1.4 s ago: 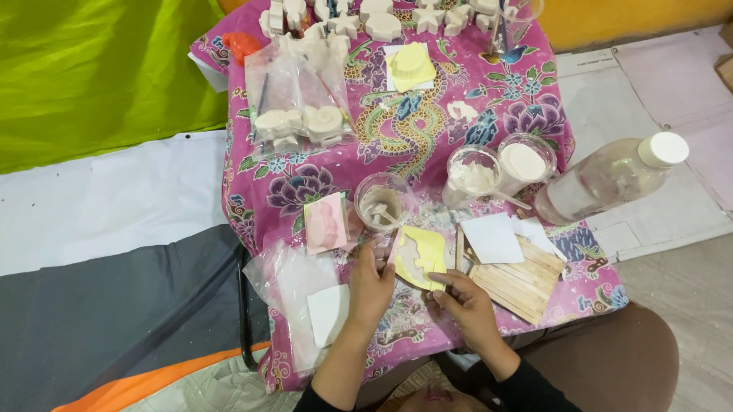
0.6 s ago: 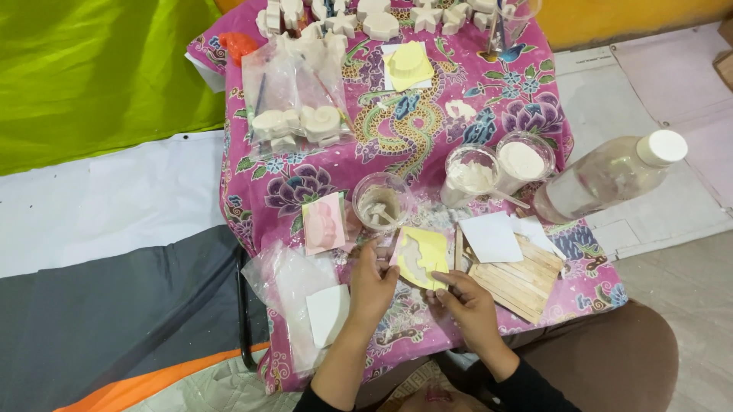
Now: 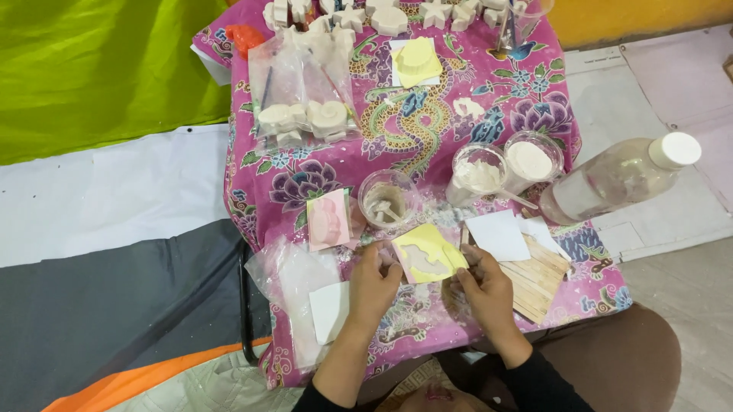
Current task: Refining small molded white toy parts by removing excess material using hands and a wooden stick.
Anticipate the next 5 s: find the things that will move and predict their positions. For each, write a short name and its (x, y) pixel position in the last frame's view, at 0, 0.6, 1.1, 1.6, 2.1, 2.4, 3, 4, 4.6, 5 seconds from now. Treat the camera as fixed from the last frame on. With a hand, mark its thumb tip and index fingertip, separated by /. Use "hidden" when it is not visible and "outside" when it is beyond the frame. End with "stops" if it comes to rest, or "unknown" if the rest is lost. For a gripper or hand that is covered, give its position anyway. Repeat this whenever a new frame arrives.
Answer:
yellow mold with plaster-filled animal shape: (428, 254) (419, 251) (419, 249) (425, 251) (431, 249) (433, 248) (431, 243) (421, 240) stops
white paper square: (498, 235) (498, 235) (498, 235) (498, 235) (498, 235) (498, 235) (498, 235) (498, 235) (496, 224) (493, 220)
left hand: (398, 268)/(389, 245) (389, 256)/(389, 239) (392, 261)/(388, 241) (391, 257)/(388, 246) (393, 277)/(387, 259) (395, 274)/(386, 244) (398, 274)/(394, 266) (395, 270)/(391, 253) (396, 272)/(389, 248) (391, 276)/(389, 249)
right hand: (461, 273)/(464, 246) (455, 254)/(454, 231) (455, 251)/(456, 229) (454, 271)/(458, 246) (440, 289)/(434, 271) (442, 298)/(430, 279) (447, 299)/(432, 276) (444, 301)/(429, 275) (496, 251)/(493, 245) (500, 257)/(496, 236)

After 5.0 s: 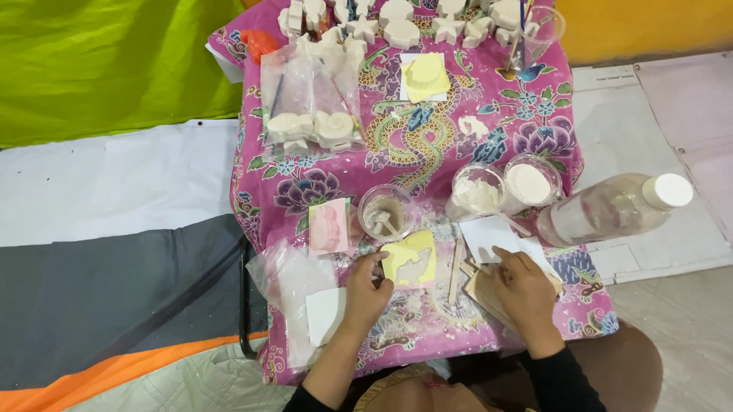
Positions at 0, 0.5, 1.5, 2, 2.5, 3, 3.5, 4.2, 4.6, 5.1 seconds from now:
square board of wooden craft sticks: (504, 285) (511, 294) (579, 310) (550, 291) (489, 279) (367, 270) (412, 283) (500, 258) (447, 343) (443, 346)
wooden craft stick: hidden hidden (519, 286) (519, 286) (479, 283) (446, 281) (488, 256) (495, 264) (501, 270) (501, 270)
left hand: (387, 283)/(386, 256) (394, 280)/(392, 258) (397, 295)/(391, 271) (440, 299)/(437, 271) (443, 292)/(430, 254) (341, 301)/(322, 270) (385, 301)/(373, 265) (378, 299)/(378, 281) (338, 264)/(326, 246) (373, 284)/(376, 278)
right hand: (496, 271)/(494, 250) (507, 307)/(540, 271) (603, 296)/(613, 266) (589, 297)/(613, 261) (528, 302)/(537, 265) (460, 285)/(461, 272) (499, 279)/(495, 265) (530, 293)/(541, 267) (496, 348)/(492, 322) (486, 343)/(487, 324)

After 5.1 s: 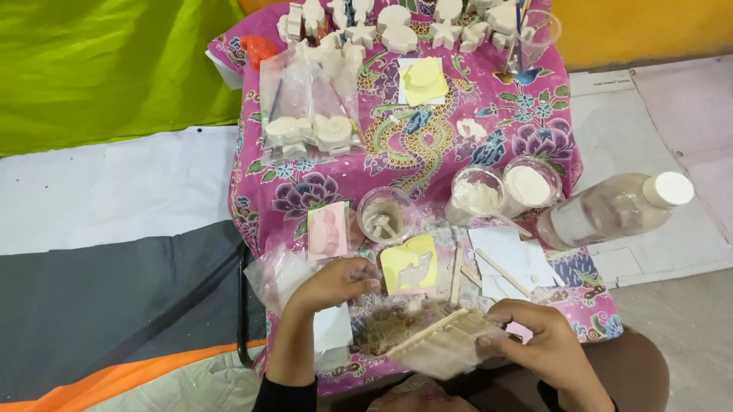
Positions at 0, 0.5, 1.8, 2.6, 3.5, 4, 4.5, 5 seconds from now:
square board of wooden craft sticks: (447, 343) (452, 339) (442, 342) (447, 330) (456, 342) (488, 334) (497, 309) (488, 300)
right hand: (489, 346)/(489, 327) (497, 343)/(494, 320) (489, 337)/(486, 322) (487, 340)/(487, 319) (491, 334)/(489, 320) (516, 323)/(509, 303) (529, 297)/(520, 275) (524, 291)/(520, 281)

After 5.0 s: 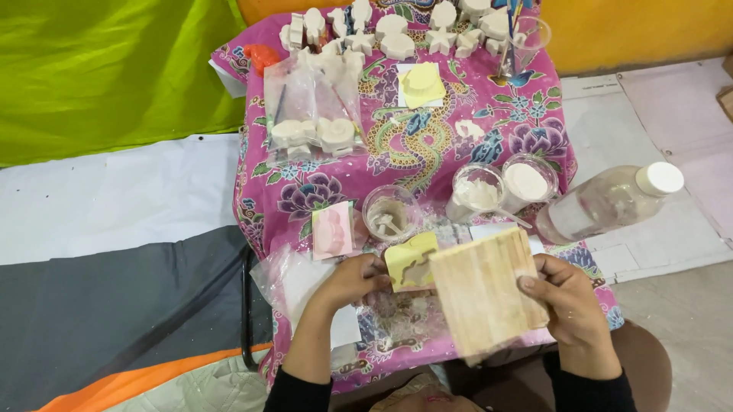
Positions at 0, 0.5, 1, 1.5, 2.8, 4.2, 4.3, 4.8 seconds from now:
square board of wooden craft sticks: (489, 292) (483, 276) (485, 267) (487, 268) (478, 272) (489, 268) (520, 315) (475, 283)
right hand: (524, 281)/(520, 272) (514, 281)/(513, 267) (510, 278)/(515, 256) (508, 281)/(519, 281) (509, 278)/(511, 270) (510, 279)/(515, 269) (540, 291)/(531, 284) (515, 303)/(511, 279)

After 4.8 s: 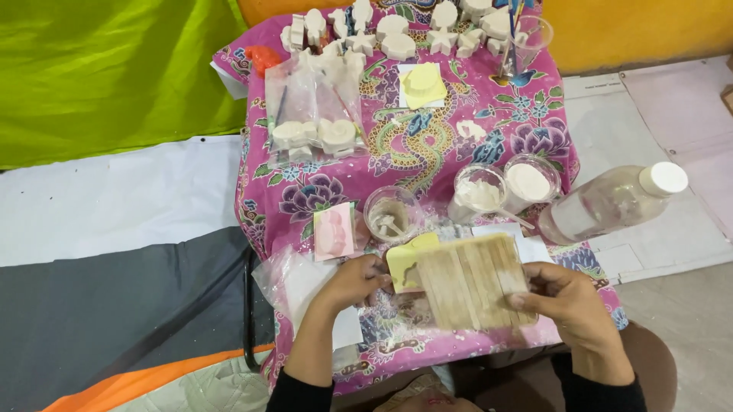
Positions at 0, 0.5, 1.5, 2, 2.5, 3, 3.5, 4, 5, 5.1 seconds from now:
square board of wooden craft sticks: (475, 283) (483, 275) (473, 293) (512, 332) (482, 275) (495, 263) (483, 288) (527, 317) (500, 266) (458, 323)
right hand: (515, 303)/(511, 279) (515, 295)/(515, 278) (512, 302)/(513, 293) (537, 315)/(532, 312) (517, 288)/(525, 286) (516, 277)/(524, 269) (524, 283)/(521, 278) (550, 296)/(540, 286) (523, 305)/(531, 291) (506, 355)/(508, 340)

